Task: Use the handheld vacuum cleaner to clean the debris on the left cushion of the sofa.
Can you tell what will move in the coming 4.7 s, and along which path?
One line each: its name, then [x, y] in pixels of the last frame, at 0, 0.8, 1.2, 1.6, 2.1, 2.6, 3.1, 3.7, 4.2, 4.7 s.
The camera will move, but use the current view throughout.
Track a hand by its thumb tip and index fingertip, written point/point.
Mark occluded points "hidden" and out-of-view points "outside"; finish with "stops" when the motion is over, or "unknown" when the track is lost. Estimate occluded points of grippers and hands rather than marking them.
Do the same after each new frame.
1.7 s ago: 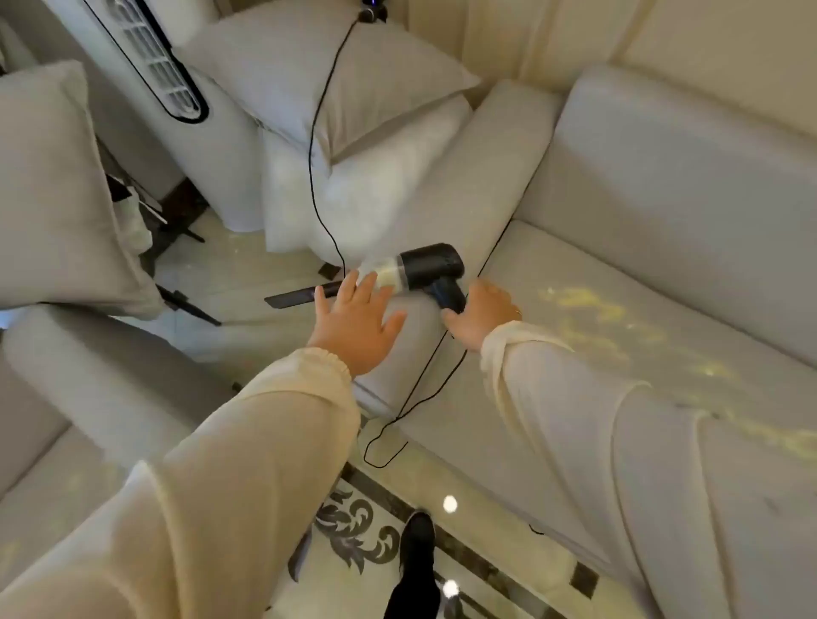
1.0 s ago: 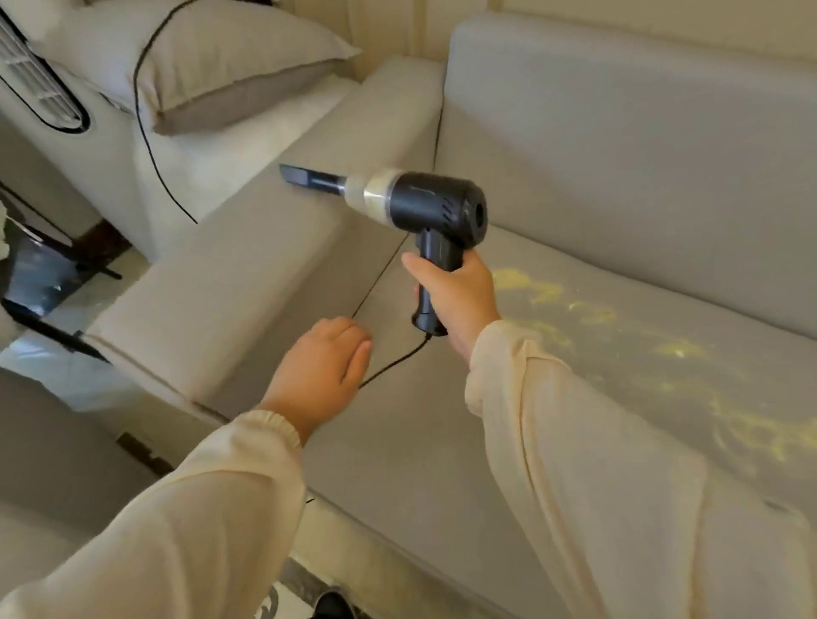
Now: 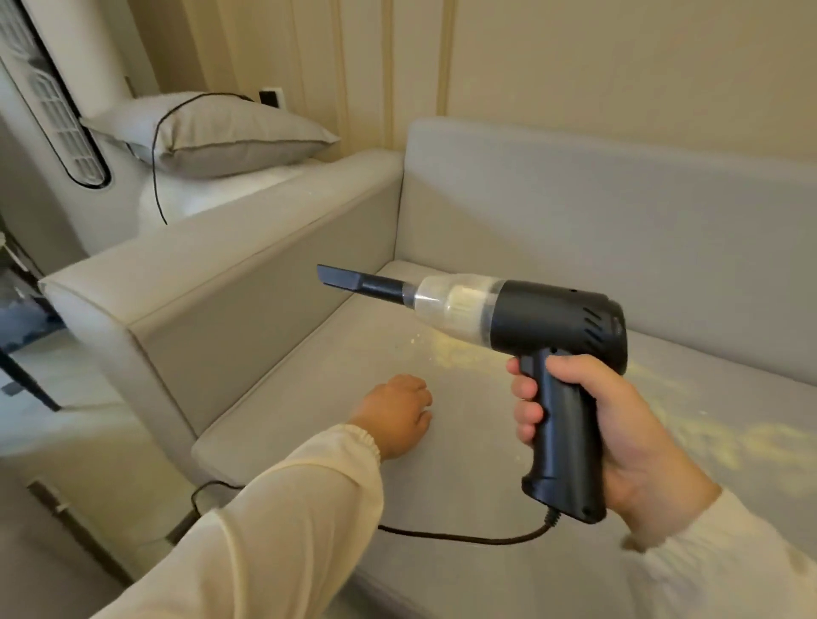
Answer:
black handheld vacuum cleaner: [534, 322] [513, 331] [521, 317] [476, 311] [455, 294] [451, 290] [433, 268] [416, 291] [369, 335] [387, 365]
left hand: [428, 407]/[425, 399] [396, 429]/[392, 396] [428, 431]/[425, 397] [419, 411]/[418, 384] [416, 405]/[415, 380] [408, 409]/[405, 381] [403, 401]/[402, 377] [402, 400]/[400, 377] [350, 418]/[345, 387] [358, 440]/[353, 407]
right hand: [535, 367]/[506, 370] [492, 354]/[501, 361] [506, 335]/[510, 340] [460, 325]/[466, 328] [441, 310]/[445, 314] [436, 305]/[442, 311] [418, 277]/[427, 284] [407, 308]/[416, 314] [366, 361]/[373, 365] [382, 395]/[391, 405]

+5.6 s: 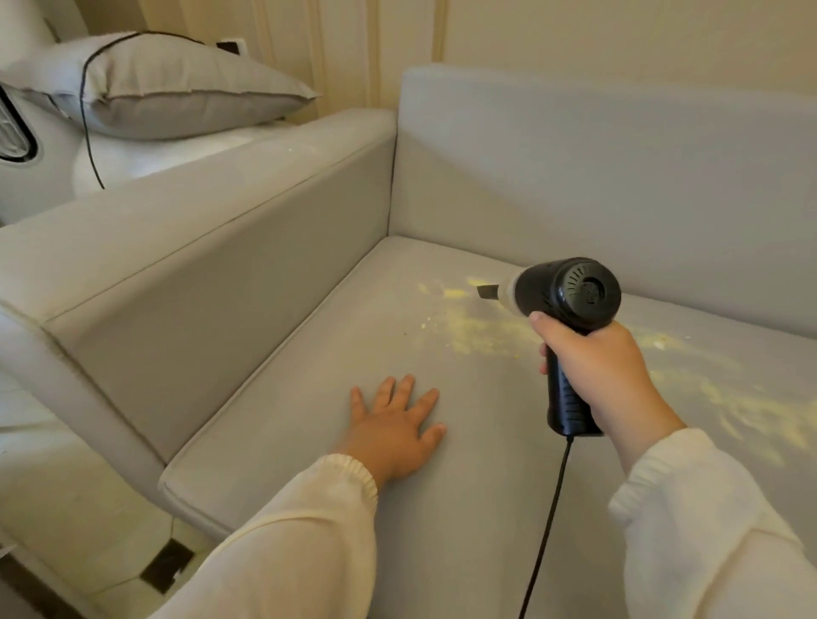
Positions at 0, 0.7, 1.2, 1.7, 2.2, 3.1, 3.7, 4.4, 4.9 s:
black handheld vacuum cleaner: [558, 296] [528, 288] [502, 290] [507, 279] [510, 283] [506, 286] [567, 299] [531, 319] [461, 337]
left hand: [439, 421]/[433, 386] [458, 412]/[454, 379] [441, 405]/[429, 369] [439, 407]/[428, 370] [443, 407]/[428, 370] [445, 410]/[428, 370] [430, 428]/[419, 386] [437, 445]/[418, 393] [433, 443]/[415, 394]
right hand: [533, 315]/[540, 324] [508, 301]/[513, 313] [485, 305]/[490, 323] [489, 297]/[494, 316] [490, 301]/[494, 316] [487, 309]/[492, 322] [543, 320]/[548, 335] [510, 337]/[516, 343] [445, 363]/[450, 385]

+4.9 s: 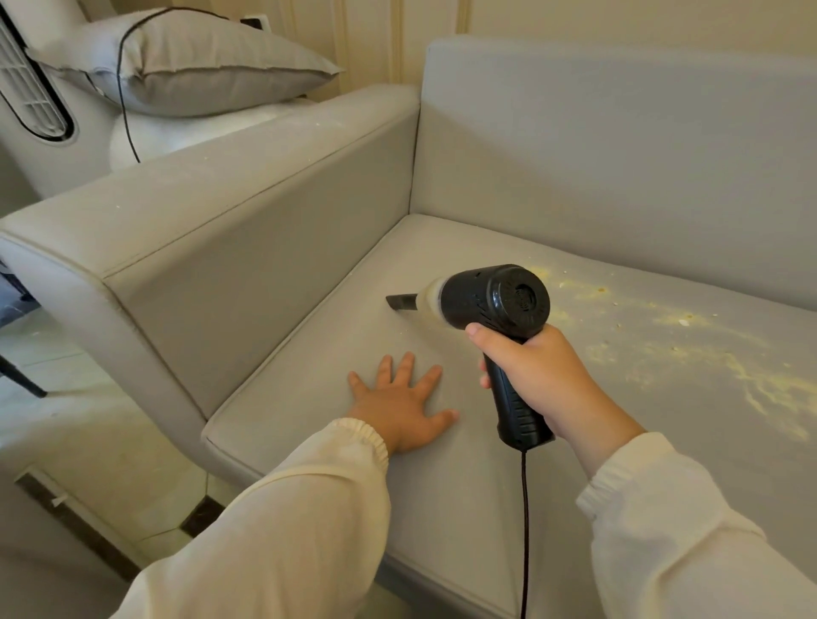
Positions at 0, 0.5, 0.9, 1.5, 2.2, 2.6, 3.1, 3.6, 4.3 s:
black handheld vacuum cleaner: [486, 303] [562, 309] [559, 300] [554, 315] [531, 338] [583, 347] [576, 326] [588, 309] [635, 320]
left hand: [455, 409]/[437, 364] [456, 414]/[442, 369] [457, 414]/[445, 368] [458, 416]/[445, 369] [453, 422]/[440, 378] [459, 424]/[445, 382] [487, 403]/[473, 361] [489, 404]/[477, 363] [502, 406]/[489, 364]
right hand: [471, 327]/[475, 349] [536, 328]/[543, 336] [536, 316]/[543, 327] [531, 337]/[536, 364] [513, 369]/[517, 383] [564, 377]/[567, 386] [559, 354]/[560, 369] [567, 330]/[570, 343] [607, 337]/[612, 342]

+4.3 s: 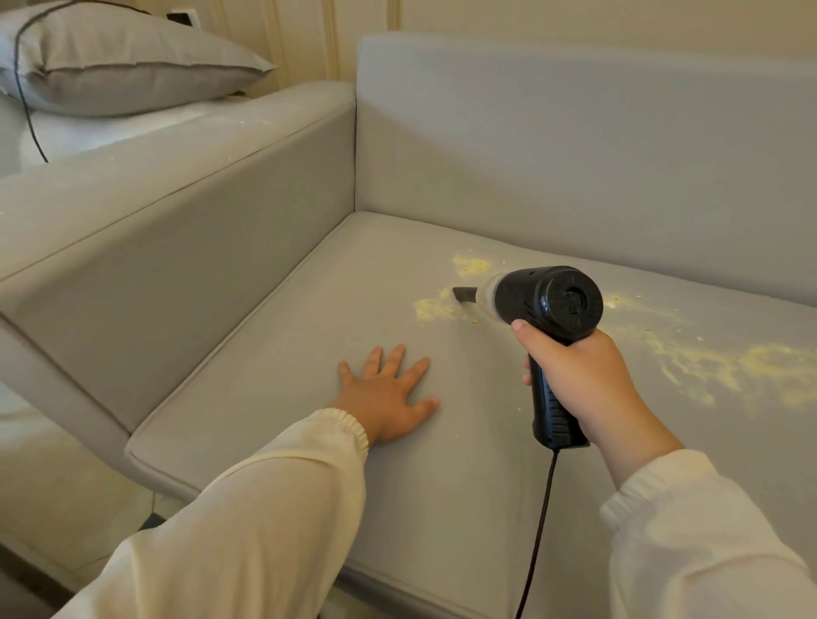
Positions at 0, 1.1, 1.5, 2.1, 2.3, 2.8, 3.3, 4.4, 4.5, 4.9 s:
black handheld vacuum cleaner: [540, 304] [543, 310] [519, 316] [620, 325] [593, 322] [588, 312] [539, 326] [569, 241] [577, 223] [549, 224]
left hand: [436, 396]/[426, 355] [450, 403]/[442, 362] [449, 402]/[441, 362] [461, 404]/[452, 363] [462, 404]/[453, 363] [460, 404]/[452, 363] [461, 406]/[452, 364] [481, 362]/[471, 334] [480, 365]/[470, 335] [477, 371]/[471, 335]
right hand: [515, 321]/[523, 326] [519, 331]/[525, 346] [499, 343]/[506, 363] [592, 343]/[595, 355] [566, 344]/[567, 358] [560, 335]/[563, 347] [516, 353]/[519, 367] [545, 253]/[551, 269] [552, 233]/[557, 248] [526, 233]/[532, 247]

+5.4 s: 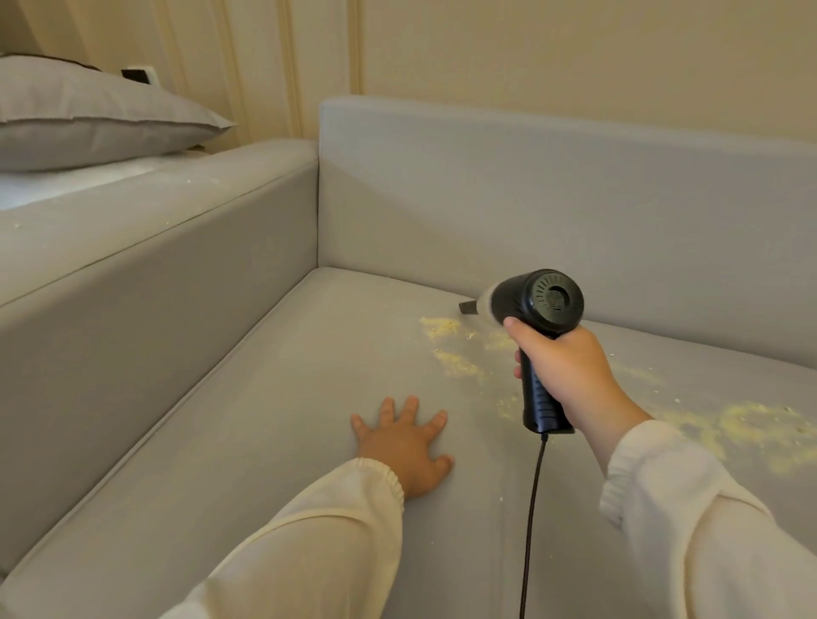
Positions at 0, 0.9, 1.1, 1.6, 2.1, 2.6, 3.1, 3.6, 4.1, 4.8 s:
black handheld vacuum cleaner: [530, 304] [494, 320] [520, 318] [530, 334] [518, 327] [496, 336] [509, 343] [627, 391] [606, 398] [583, 393]
left hand: [451, 453]/[443, 408] [451, 454]/[443, 408] [451, 454]/[443, 408] [451, 453]/[443, 408] [452, 453]/[443, 408] [452, 454]/[443, 409] [452, 453]/[443, 408] [454, 455]/[447, 402] [478, 487]/[465, 437] [475, 482]/[463, 435]
right hand: [508, 318]/[515, 330] [475, 335]/[478, 356] [498, 333]/[505, 346] [506, 349]/[510, 368] [495, 343]/[498, 361] [474, 355]/[478, 380] [488, 363]/[492, 378] [595, 406]/[598, 429] [571, 418]/[576, 435] [553, 415]/[556, 435]

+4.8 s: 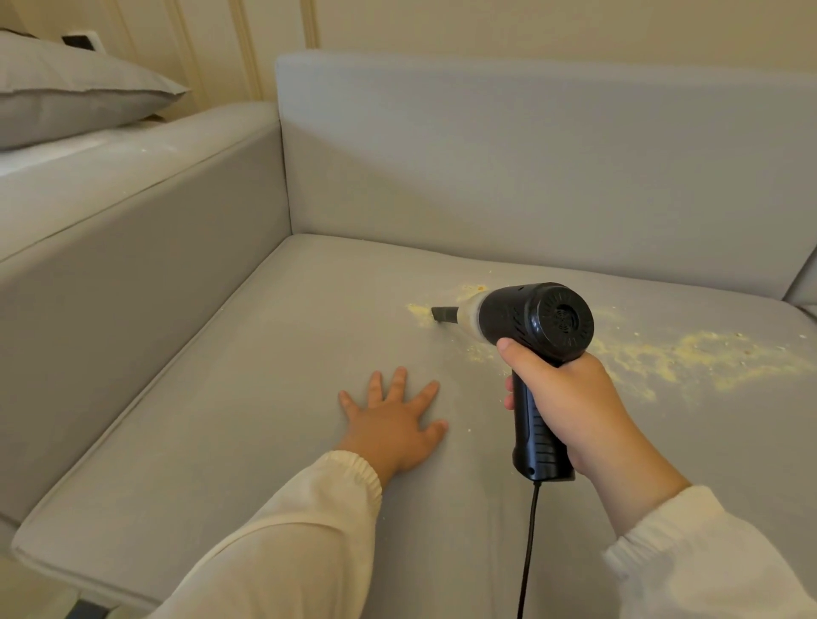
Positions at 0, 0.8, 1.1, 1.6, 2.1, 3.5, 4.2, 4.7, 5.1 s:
black handheld vacuum cleaner: [527, 322] [494, 315] [530, 329] [506, 317] [595, 245] [557, 254] [578, 269] [579, 293] [573, 297]
left hand: [445, 417]/[434, 378] [447, 417]/[434, 377] [446, 417]/[433, 377] [444, 419]/[434, 380] [457, 412]/[448, 371] stops
right hand: [500, 343]/[505, 362] [471, 334]/[477, 352] [502, 348]/[507, 372] [479, 337]/[485, 353] [569, 262]/[576, 270] [533, 268]/[541, 281] [555, 298]/[563, 301] [558, 318]/[563, 323] [551, 325]/[556, 331]

